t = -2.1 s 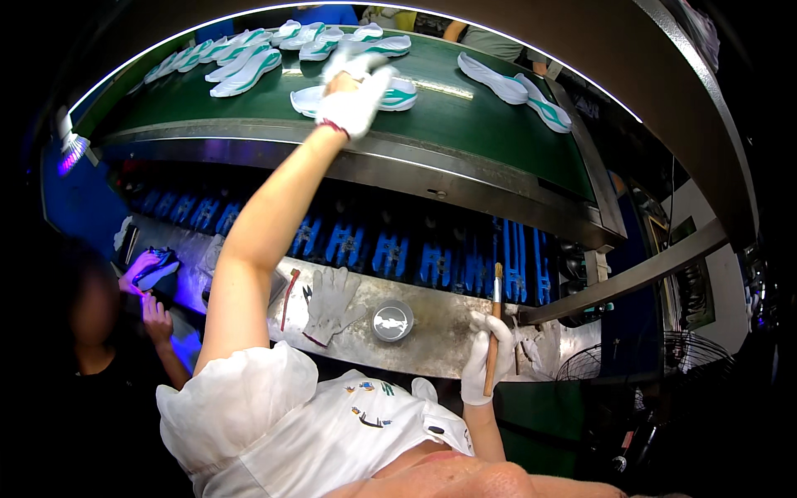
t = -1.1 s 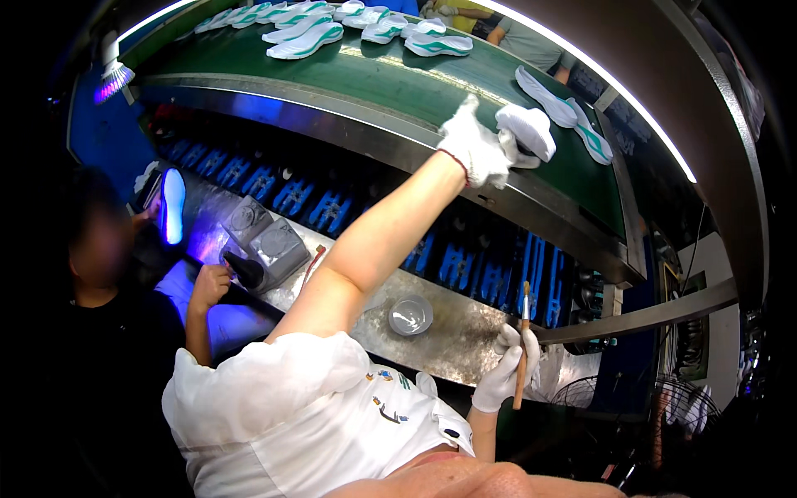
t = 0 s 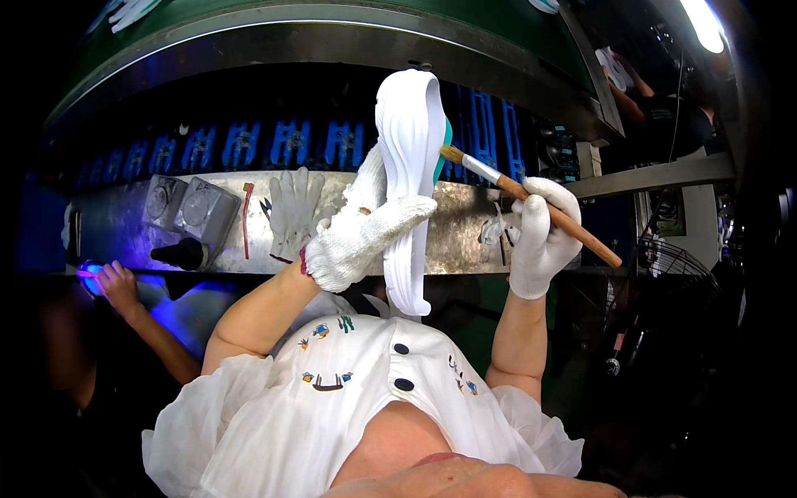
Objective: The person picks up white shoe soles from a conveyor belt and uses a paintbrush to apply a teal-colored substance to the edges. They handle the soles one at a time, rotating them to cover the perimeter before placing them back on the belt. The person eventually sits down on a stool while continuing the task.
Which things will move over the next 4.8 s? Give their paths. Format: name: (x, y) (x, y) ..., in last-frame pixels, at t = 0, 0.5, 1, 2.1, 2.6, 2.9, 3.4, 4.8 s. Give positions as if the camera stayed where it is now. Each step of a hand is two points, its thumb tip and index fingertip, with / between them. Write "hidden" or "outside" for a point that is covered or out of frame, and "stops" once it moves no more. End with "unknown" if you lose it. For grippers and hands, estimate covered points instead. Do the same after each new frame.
wooden-handled paintbrush: (529, 203) (544, 166) (519, 221) (510, 229) (517, 256) (521, 255) (492, 234) (522, 198)
white and teal shoe sole: (410, 187) (409, 204) (396, 195) outside outside stops
white and teal shoe sole: outside outside outside outside outside outside outside (413, 162)
left hand: (424, 202)/(404, 144) (414, 218)/(405, 168) (359, 181)/(388, 172) outside (522, 1)/outside (525, 11)/outside (447, 4)/outside (408, 228)/(390, 162)
right hand: (527, 195)/(531, 180) (543, 162)/(543, 147) (507, 207)/(508, 196) (511, 230)/(509, 219) (514, 253)/(513, 248) (520, 253)/(519, 247) (489, 232)/(487, 223) (515, 194)/(518, 181)

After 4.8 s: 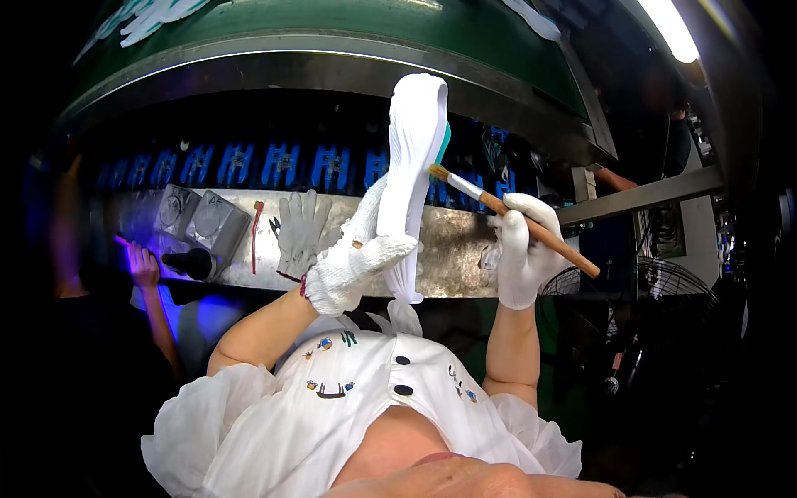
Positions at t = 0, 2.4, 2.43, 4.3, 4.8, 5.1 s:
wooden-handled paintbrush: (513, 217) (503, 180) (507, 186) (414, 256) (480, 232) (476, 231)
white and teal shoe sole: (413, 184) outside outside hidden hidden hidden
white and teal shoe sole: outside outside outside hidden (341, 150) (355, 164)
left hand: (408, 243)/(393, 185) (198, 21)/outside (216, 8)/outside (311, 4)/(350, 6) (327, 186)/(309, 134) (348, 214)/(330, 146)
right hand: (507, 212)/(509, 201) (497, 204)/(510, 168) (501, 207)/(512, 172) (403, 251)/(406, 242) (487, 231)/(483, 222) (494, 228)/(487, 214)

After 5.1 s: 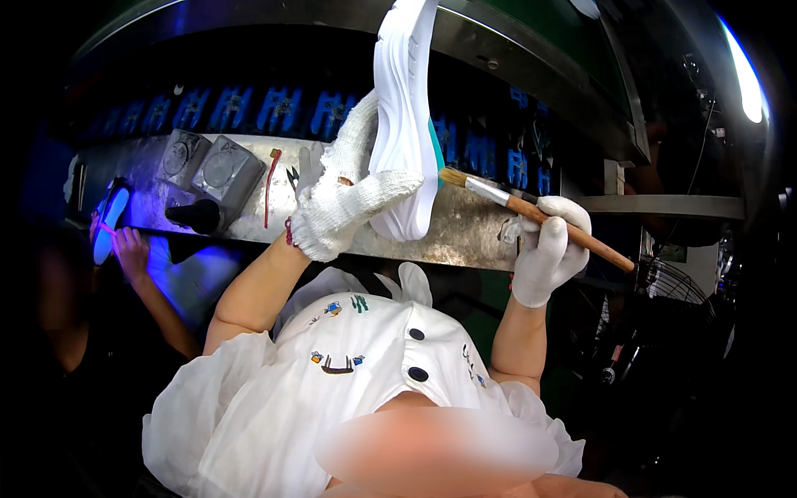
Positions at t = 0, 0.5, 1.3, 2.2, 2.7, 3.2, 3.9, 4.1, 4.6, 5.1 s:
wooden-handled paintbrush: (536, 215) (539, 173) (543, 233) (551, 219) (547, 238) (548, 259) (539, 244) (555, 248) (535, 237) (523, 223)
white and teal shoe sole: (405, 122) (413, 145) (382, 113) outside outside outside outside hidden hidden hidden
white and teal shoe sole: outside outside outside outside outside outside (480, 0) (459, 57) (431, 138) (407, 140)
left hand: (415, 178)/(388, 98) (414, 233)/(393, 132) (361, 144)/(369, 93) outside outside (570, 15)/outside outside (437, 83)/(448, 76) (419, 226)/(404, 144) (405, 215)/(388, 149)
right hand: (555, 216)/(547, 199) (548, 171)/(542, 159) (540, 223)/(544, 209) (566, 234)/(561, 210) (551, 242)/(550, 226) (551, 262)/(547, 253) (551, 248)/(546, 235) (565, 256)/(561, 241) (538, 233)/(541, 215) (514, 207)/(522, 195)

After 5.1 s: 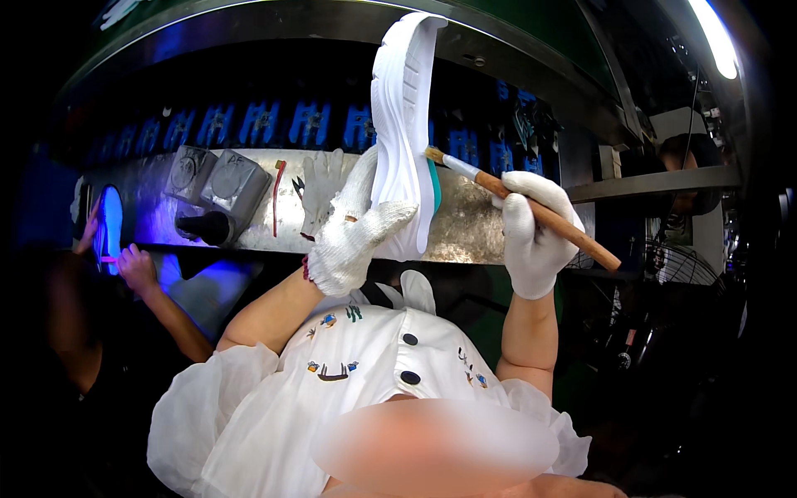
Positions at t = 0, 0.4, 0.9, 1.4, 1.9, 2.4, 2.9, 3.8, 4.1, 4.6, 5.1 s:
wooden-handled paintbrush: (521, 203) (517, 235) (564, 238) (549, 244) (544, 249) (512, 228) (481, 223) (450, 216) (444, 216) (561, 189) (550, 168)
white and teal shoe sole: (405, 137) (381, 119) (392, 99) outside outside outside hidden hidden hidden hidden hidden
white and teal shoe sole: hidden hidden outside outside outside outside outside hidden hidden (419, 115) (431, 154)
left hand: (408, 205)/(388, 148) (383, 166)/(377, 126) (323, 101)/(406, 97) outside outside outside outside outside outside (426, 170)/(431, 150) (439, 217)/(425, 167)
right hand: (511, 188)/(517, 176) (501, 223)/(502, 208) (578, 245)/(574, 227) (553, 247)/(551, 236) (545, 249)/(543, 242) (513, 227)/(510, 221) (478, 221)/(476, 215) (439, 210)/(441, 202) (438, 216)/(441, 208) (578, 193)/(572, 175) (559, 161)/(552, 146)

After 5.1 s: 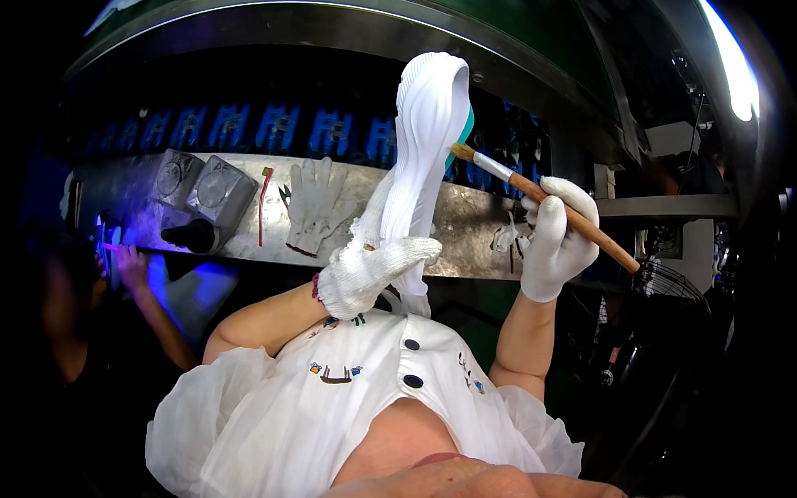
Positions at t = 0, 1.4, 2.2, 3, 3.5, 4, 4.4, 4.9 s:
wooden-handled paintbrush: (544, 202) (528, 203) (522, 230) (504, 248) (428, 228) (452, 226) (467, 223) (448, 254)
white and teal shoe sole: (421, 178) (423, 185) outside outside hidden hidden hidden hidden
left hand: (425, 245)/(414, 189) (388, 207)/(429, 207) outside outside outside outside outside outside
right hand: (554, 196)/(548, 178) (522, 205)/(526, 185) (537, 236)/(530, 220) (506, 246)/(502, 238) (423, 228)/(426, 220) (442, 225)/(443, 217) (430, 214)/(430, 205) (417, 256)/(422, 242)

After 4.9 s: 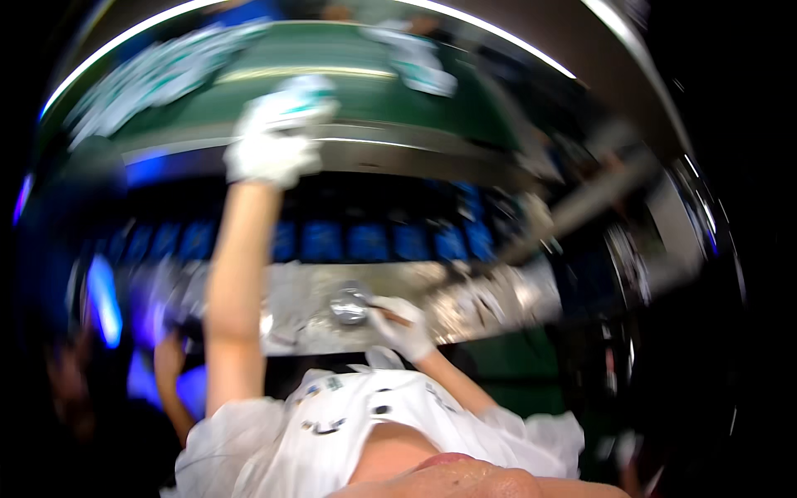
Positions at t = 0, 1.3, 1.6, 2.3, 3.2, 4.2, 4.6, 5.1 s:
wooden-handled paintbrush: (384, 311) (434, 300) (425, 288) (388, 252) (399, 284) (394, 291) (431, 285) (392, 257)
white and teal shoe sole: (296, 103) (262, 209) (271, 245) (278, 255) (249, 246) (243, 246) (189, 239) (263, 226)
left hand: (246, 122)/(273, 115) (261, 241)/(280, 212) (304, 294)/(289, 237) (313, 311)/(299, 258) (281, 287)/(277, 242) (257, 281)/(273, 245) (189, 258)/(239, 240) (229, 235)/(301, 222)
right hand: (358, 319)/(358, 306) (427, 297)/(425, 289) (427, 287)/(426, 271) (380, 247)/(380, 233) (386, 276)/(388, 266) (383, 285)/(385, 274) (445, 286)/(441, 267) (393, 299)/(400, 263)

